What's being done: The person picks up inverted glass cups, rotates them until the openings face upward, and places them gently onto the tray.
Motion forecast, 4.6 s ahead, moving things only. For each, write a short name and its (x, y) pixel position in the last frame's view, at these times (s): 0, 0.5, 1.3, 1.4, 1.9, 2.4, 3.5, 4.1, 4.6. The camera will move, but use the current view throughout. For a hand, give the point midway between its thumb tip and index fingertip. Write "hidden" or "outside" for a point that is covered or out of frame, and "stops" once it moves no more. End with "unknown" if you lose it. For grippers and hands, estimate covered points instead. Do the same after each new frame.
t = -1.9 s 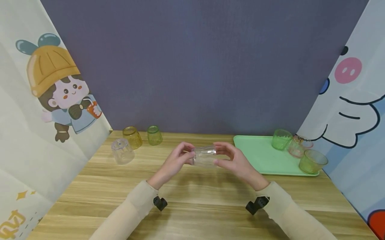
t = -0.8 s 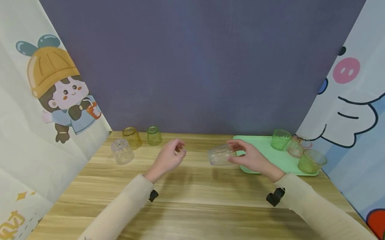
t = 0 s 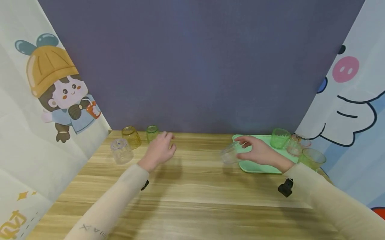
clear glass cup: (231, 155) (236, 156) (246, 155) (247, 155) (250, 156) (257, 155) (272, 152) (276, 154) (278, 156)
left hand: (175, 141) (170, 136) (166, 131) (165, 132) (162, 130) (162, 129) (156, 129) stops
right hand: (238, 148) (241, 149) (248, 150) (249, 150) (252, 151) (258, 150) (274, 145) (277, 145) (277, 148)

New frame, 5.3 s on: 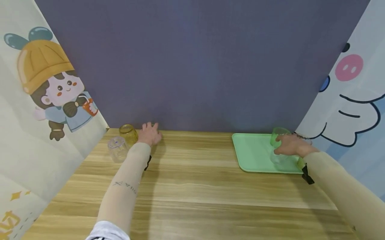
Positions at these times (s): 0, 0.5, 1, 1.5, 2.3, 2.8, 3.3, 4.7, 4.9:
clear glass cup: (279, 155) (280, 155) (283, 156) (282, 145) stops
small green glass cup: hidden hidden hidden (155, 137) (155, 138) (154, 140) (155, 141) (163, 143) (166, 143)
left hand: (159, 127) (158, 127) (156, 128) (157, 127) (159, 130) (159, 131) (158, 134) (165, 137) (167, 137)
right hand: (279, 147) (281, 147) (284, 146) (282, 138) (283, 136) (285, 137) (284, 136) (276, 136) (275, 137)

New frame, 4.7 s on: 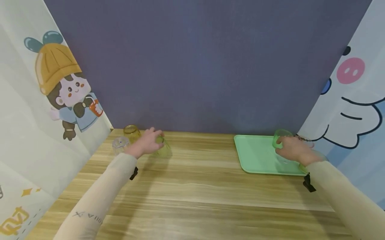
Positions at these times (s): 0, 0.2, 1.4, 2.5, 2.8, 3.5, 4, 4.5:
clear glass cup: (286, 157) (285, 158) (291, 164) stops
small green glass cup: (163, 147) (165, 147) (167, 152) (174, 152) (178, 152) (181, 152) (185, 153) (188, 155)
left hand: (165, 141) (167, 141) (170, 147) (172, 146) (174, 145) (175, 145) (178, 147) (182, 148)
right hand: (280, 146) (278, 147) (253, 162) (238, 160) (233, 158) (226, 155) (222, 155) (217, 155)

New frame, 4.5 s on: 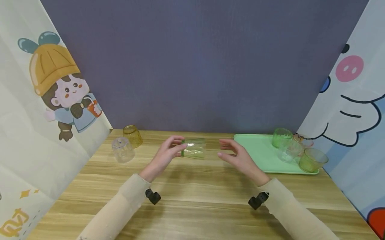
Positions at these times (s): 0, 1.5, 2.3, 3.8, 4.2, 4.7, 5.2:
small green glass cup: (193, 149) (203, 155) (204, 157) (217, 163) (222, 163) (229, 156) (235, 152)
left hand: (187, 143) (196, 149) (197, 152) (181, 152) (172, 149) (155, 141) (146, 139)
right hand: (221, 147) (215, 152) (215, 153) (222, 159) (224, 160) (231, 152) (235, 148)

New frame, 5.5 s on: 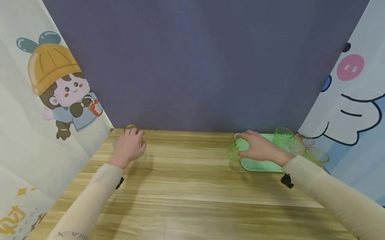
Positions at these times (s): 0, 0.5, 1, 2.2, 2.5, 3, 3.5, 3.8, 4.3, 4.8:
small green glass cup: (238, 149) (245, 135) (249, 134) (251, 138) (254, 137) (261, 136) (265, 143) (266, 148) stops
left hand: (144, 137) (142, 131) (134, 133) (128, 138) (128, 138) (128, 138) (126, 139) stops
right hand: (238, 146) (243, 134) (247, 133) (253, 135) (258, 133) (264, 133) (269, 138) (270, 142) stops

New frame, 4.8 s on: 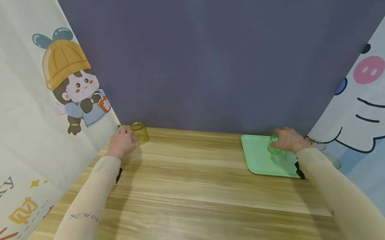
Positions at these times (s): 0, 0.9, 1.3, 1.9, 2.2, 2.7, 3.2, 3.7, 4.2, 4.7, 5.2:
small green glass cup: (274, 143) (269, 165) (264, 175) (264, 176) (263, 177) (266, 176) stops
clear faceted glass cup: hidden hidden hidden (117, 155) (118, 156) (121, 156) (123, 158) (125, 159) (129, 160) (137, 159) (143, 157)
left hand: (134, 136) (128, 140) (124, 141) (123, 140) (123, 141) (124, 145) (126, 146) (128, 147) (131, 148) (135, 148) (138, 147)
right hand: (277, 139) (276, 156) (275, 163) (276, 166) (275, 166) (270, 167) (262, 171) (253, 174) (246, 178) (241, 180) (239, 180)

